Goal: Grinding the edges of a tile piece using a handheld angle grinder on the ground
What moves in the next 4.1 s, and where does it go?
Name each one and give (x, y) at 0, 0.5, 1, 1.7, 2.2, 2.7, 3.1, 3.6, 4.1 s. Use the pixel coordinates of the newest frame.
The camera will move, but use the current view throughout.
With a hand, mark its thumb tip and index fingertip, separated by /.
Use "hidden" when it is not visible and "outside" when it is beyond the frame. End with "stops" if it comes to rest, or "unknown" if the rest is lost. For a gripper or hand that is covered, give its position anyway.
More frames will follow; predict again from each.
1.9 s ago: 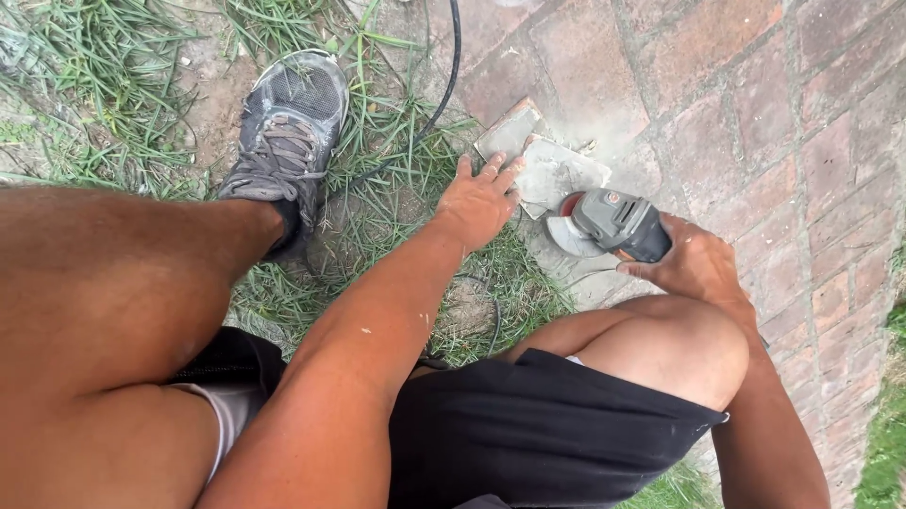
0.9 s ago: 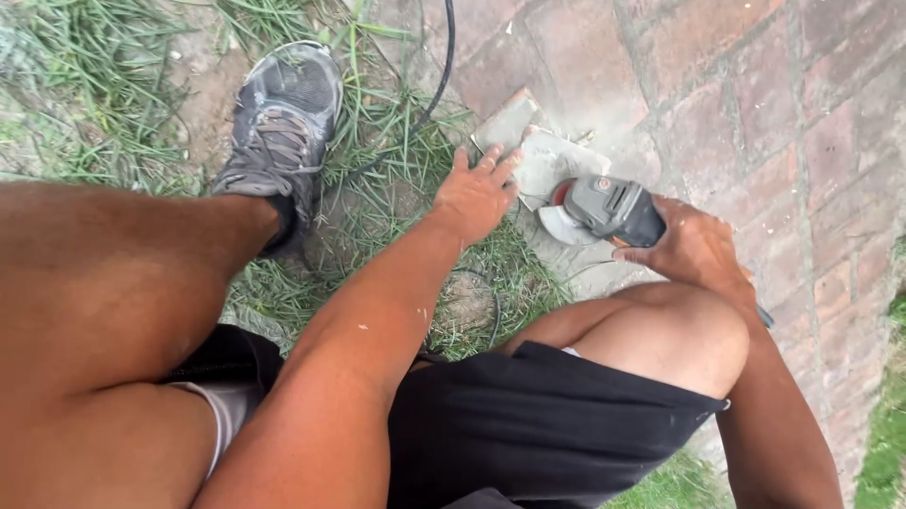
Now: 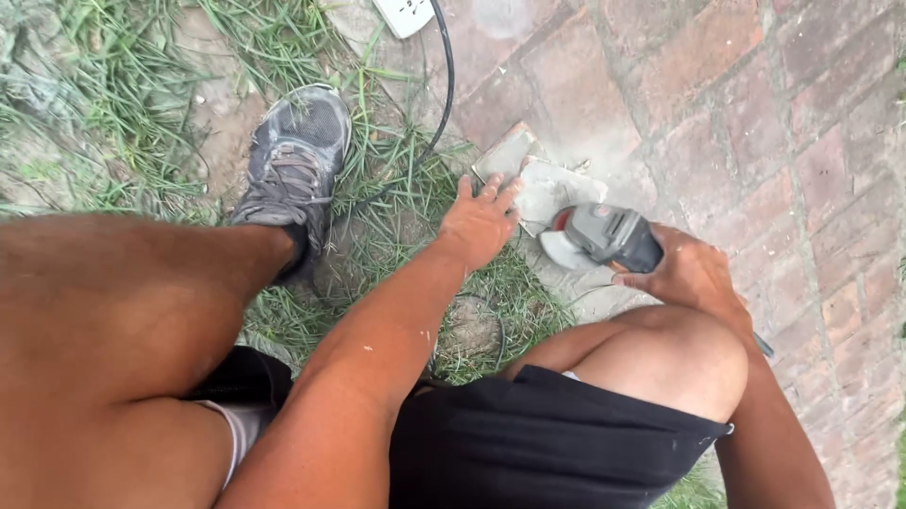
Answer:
gray angle grinder: (604, 236) (651, 259) (644, 267) (593, 231) (591, 218) (591, 215) (620, 218) (607, 219) (596, 220)
whitish rectangular tile: (556, 195) (562, 187) (539, 61) (524, 58) stops
gray mortar-stained tile: (507, 154) (507, 154) (507, 154) (521, 170) (520, 169) (524, 163) (550, 182) (514, 156) (534, 176)
left hand: (497, 230)/(510, 218) (531, 200)/(566, 170) (489, 109)/(544, 68) (479, 211)/(497, 195) (473, 212)/(496, 197) (480, 212)/(497, 199) (514, 225)/(524, 195) (501, 193)/(509, 177) (504, 210)/(512, 193)
right hand: (618, 285)/(643, 231) (639, 302)/(680, 288) (634, 309)/(672, 285) (600, 279)/(634, 229) (597, 263)/(632, 214) (597, 262)/(630, 210) (571, 215)/(582, 169) unknown

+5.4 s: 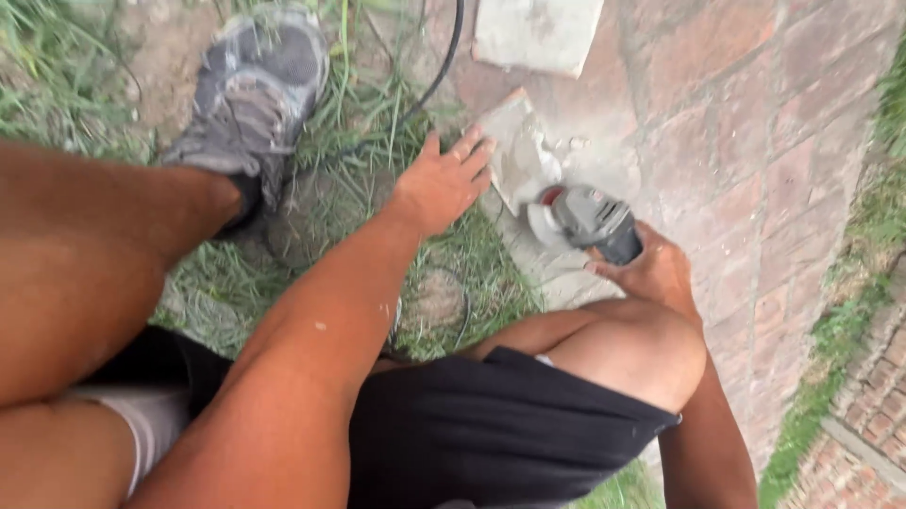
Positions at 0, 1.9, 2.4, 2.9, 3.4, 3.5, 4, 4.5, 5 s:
gray angle grinder: (589, 221) (783, 363) (615, 241) (614, 245) (618, 234) (612, 240) (615, 227) (617, 210) (607, 193)
gray mortar-stained tile: (515, 148) (703, 300) (542, 174) (550, 172) (549, 172) (551, 172) (549, 168) (545, 169) (542, 169)
left hand: (463, 192)/(482, 177) (511, 174)/(524, 142) (491, 219)/(513, 198) (487, 219)/(518, 196) (482, 220)/(519, 196) (480, 222)/(519, 196) (490, 219)/(519, 194) (488, 217)/(513, 196) (481, 224)/(507, 197)
right hand: (588, 271)/(620, 224) (728, 343)/(774, 341) (616, 291)/(645, 241) (614, 291)/(647, 242) (614, 282)/(648, 237) (611, 286)/(642, 239) (613, 276)/(641, 232) (615, 262)/(650, 218) (608, 245)/(641, 193)

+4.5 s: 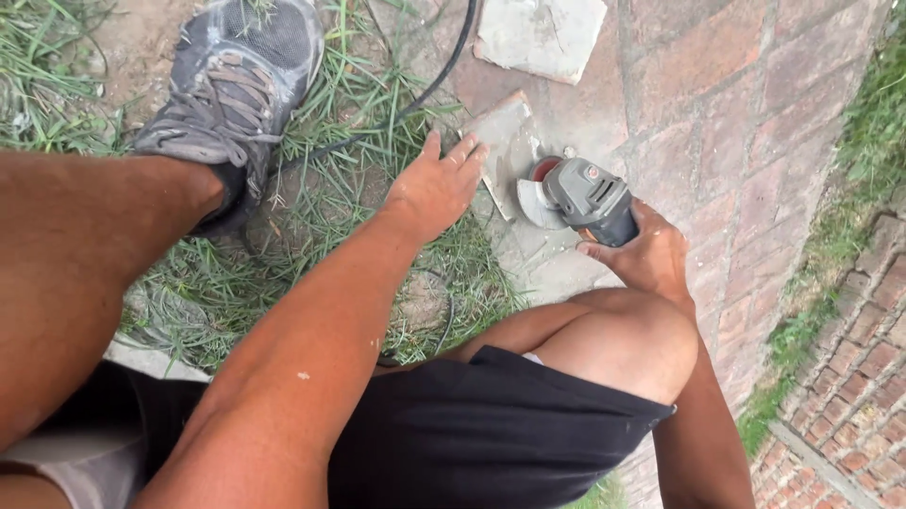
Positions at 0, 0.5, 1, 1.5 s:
gray angle grinder: (583, 198) (573, 179) (570, 178) (572, 157)
left hand: (447, 201)/(475, 179) (440, 207)/(469, 180) (432, 209)/(468, 180) (430, 212)/(461, 184)
right hand: (579, 252)/(617, 207) (572, 235)/(608, 181) (572, 230)/(609, 171) (569, 212)/(609, 155)

